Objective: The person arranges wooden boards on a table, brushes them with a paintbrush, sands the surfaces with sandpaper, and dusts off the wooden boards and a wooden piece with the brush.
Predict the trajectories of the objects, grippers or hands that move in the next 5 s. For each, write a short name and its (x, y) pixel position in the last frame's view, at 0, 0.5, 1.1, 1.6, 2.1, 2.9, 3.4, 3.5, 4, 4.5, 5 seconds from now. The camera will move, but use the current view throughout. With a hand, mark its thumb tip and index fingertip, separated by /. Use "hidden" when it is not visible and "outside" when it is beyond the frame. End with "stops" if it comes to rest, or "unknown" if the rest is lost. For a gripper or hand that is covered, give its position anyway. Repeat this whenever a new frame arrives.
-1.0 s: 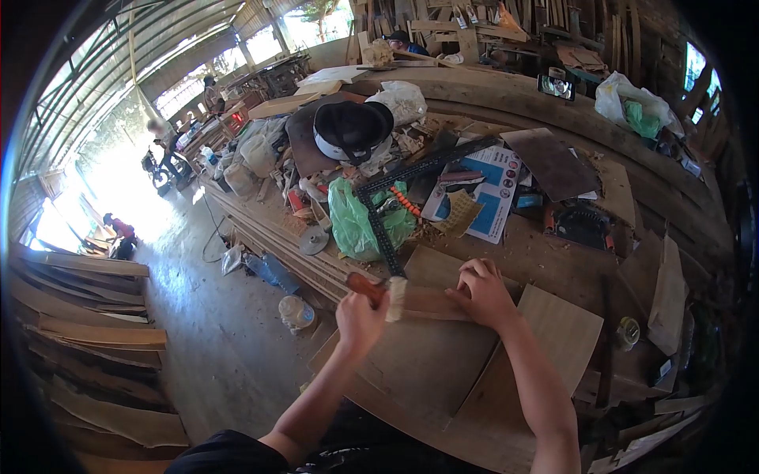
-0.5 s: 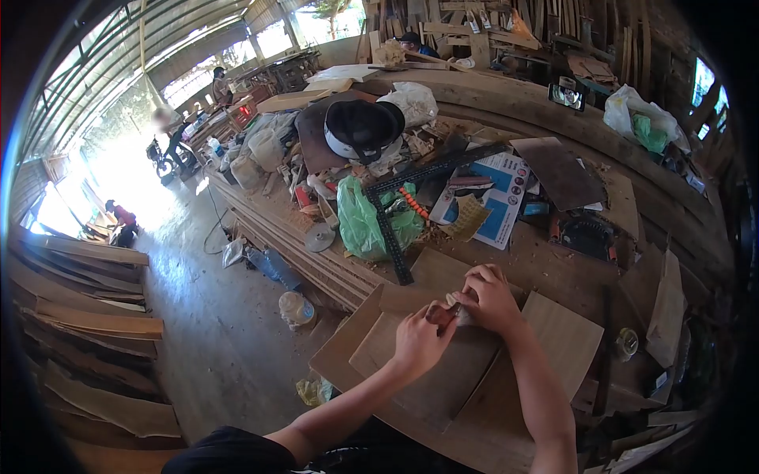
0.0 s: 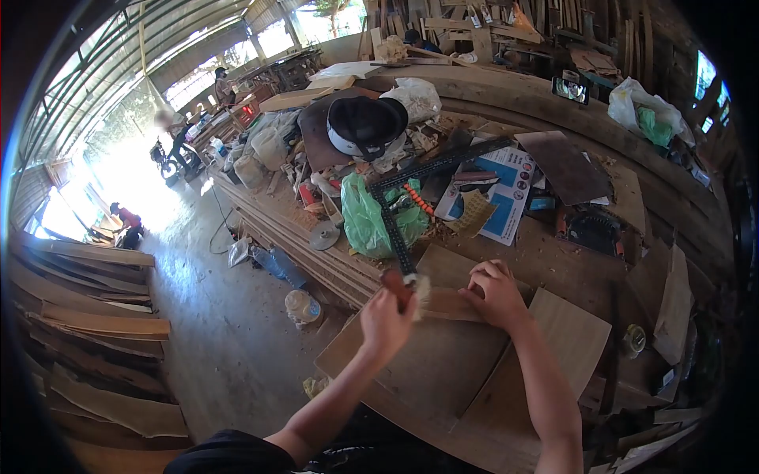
paintbrush with orange handle: (403, 292) (411, 288) (397, 290) (465, 292) (483, 290) (480, 289) (453, 307) (447, 308) (463, 294) (467, 291) (469, 288)
narrow wooden piece: (446, 305) (450, 302) (445, 301) (437, 298) (434, 301) (410, 322) (425, 311) (427, 311) (425, 315) (425, 308) (427, 307)
left hand: (413, 297)/(403, 298) (420, 291)/(407, 293) (411, 285)/(404, 284) (469, 300)/(458, 291) (460, 328)/(449, 285) (440, 330)/(429, 297) (440, 330)/(430, 297) (439, 330)/(429, 298) (440, 325)/(430, 296) (435, 323)/(427, 296) (439, 327)/(431, 297)
right hand: (462, 293)/(474, 291) (466, 290)/(473, 288) (466, 290)/(472, 287) (474, 293)/(479, 273) (474, 279)/(475, 268) (464, 285)/(465, 271) (441, 309)/(443, 292) (435, 314)/(435, 295) (455, 292)/(455, 275) (456, 284)/(455, 269) (464, 289)/(464, 269)

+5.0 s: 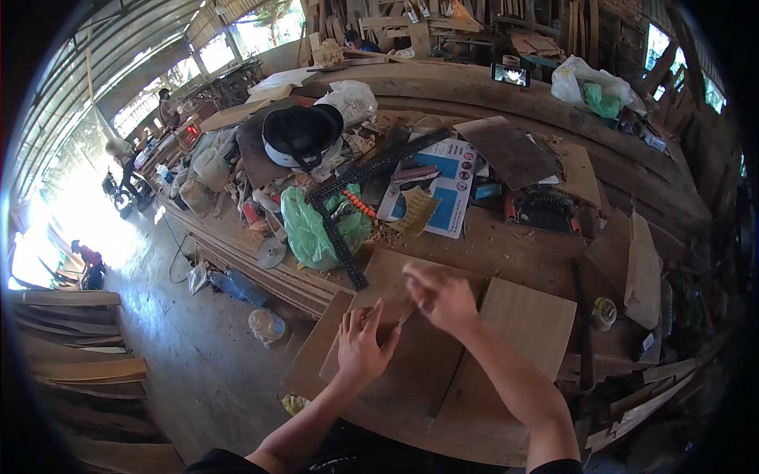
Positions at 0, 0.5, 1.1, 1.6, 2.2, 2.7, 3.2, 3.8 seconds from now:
paintbrush with orange handle: (419, 289) (443, 271) (422, 286) (415, 287) (426, 296) (429, 301) (466, 264) (466, 274)
narrow wooden piece: (379, 313) (382, 313) (387, 327) (388, 329) (406, 315) (402, 298) (426, 323) (424, 354)
left hand: (395, 331)/(382, 302) (398, 332)/(381, 303) (382, 319)/(375, 329) (381, 321)/(378, 327) (406, 327)/(399, 305) (386, 309)/(389, 286) (441, 368)/(413, 325) (423, 399)/(411, 355)
right hand: (413, 290)/(410, 271) (428, 269)/(428, 257) (407, 290)/(406, 271) (401, 297)/(402, 284) (412, 291)/(409, 274) (412, 305)/(407, 303) (453, 254)/(449, 249) (455, 253)/(452, 244)

